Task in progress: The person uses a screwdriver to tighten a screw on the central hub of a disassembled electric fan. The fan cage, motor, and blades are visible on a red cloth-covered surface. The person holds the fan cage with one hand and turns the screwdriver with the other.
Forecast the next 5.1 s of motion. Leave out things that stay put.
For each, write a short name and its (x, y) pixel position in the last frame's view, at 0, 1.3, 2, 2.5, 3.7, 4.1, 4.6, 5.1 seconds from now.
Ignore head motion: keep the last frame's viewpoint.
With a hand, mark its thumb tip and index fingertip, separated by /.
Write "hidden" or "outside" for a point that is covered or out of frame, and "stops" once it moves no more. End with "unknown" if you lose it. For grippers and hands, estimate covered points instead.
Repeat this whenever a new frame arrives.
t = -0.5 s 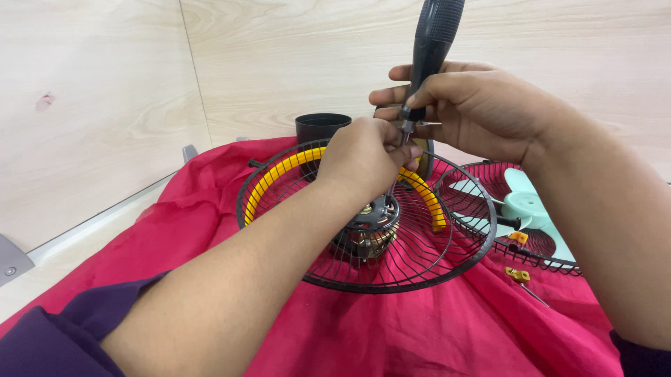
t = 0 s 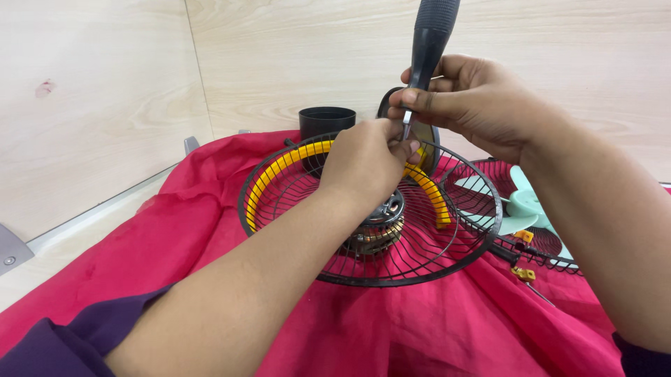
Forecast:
black-handled screwdriver: (416, 92) (399, 95) (422, 97) (408, 96) (383, 95) (382, 97) (393, 96) (410, 97)
left hand: (416, 140)/(411, 143) (409, 133)/(414, 138) (419, 151)/(401, 141) (404, 145)/(399, 139) (388, 170)/(376, 155) (390, 174)/(382, 159) (382, 197)/(392, 150) (377, 161)/(386, 154)
right hand: (410, 97)/(406, 82) (403, 91)/(385, 80) (403, 106)/(422, 95) (415, 99)/(400, 84) (388, 104)/(380, 74) (387, 108)/(375, 74) (381, 111)/(388, 83) (407, 104)/(443, 39)

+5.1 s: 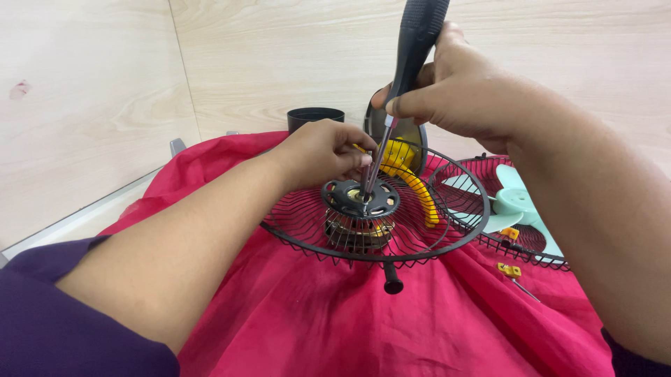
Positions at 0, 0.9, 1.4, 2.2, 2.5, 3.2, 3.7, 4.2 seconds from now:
black-handled screwdriver: (399, 96) (427, 91) (408, 88) (399, 75) (413, 80) (387, 80) stops
left hand: (368, 160)/(377, 153) (371, 213)/(359, 168) (371, 196)/(364, 191) (370, 190)/(360, 182) (371, 191)/(358, 186) (394, 213)/(365, 174) (394, 220)/(364, 182) (394, 220)/(367, 182)
right hand: (397, 103)/(431, 39) (421, 89)/(460, 14) (399, 88)/(427, 11) (374, 83)/(396, 61) (375, 85)/(400, 87) (392, 81)/(375, 64) (379, 90)/(390, 69) (384, 85)/(381, 77)

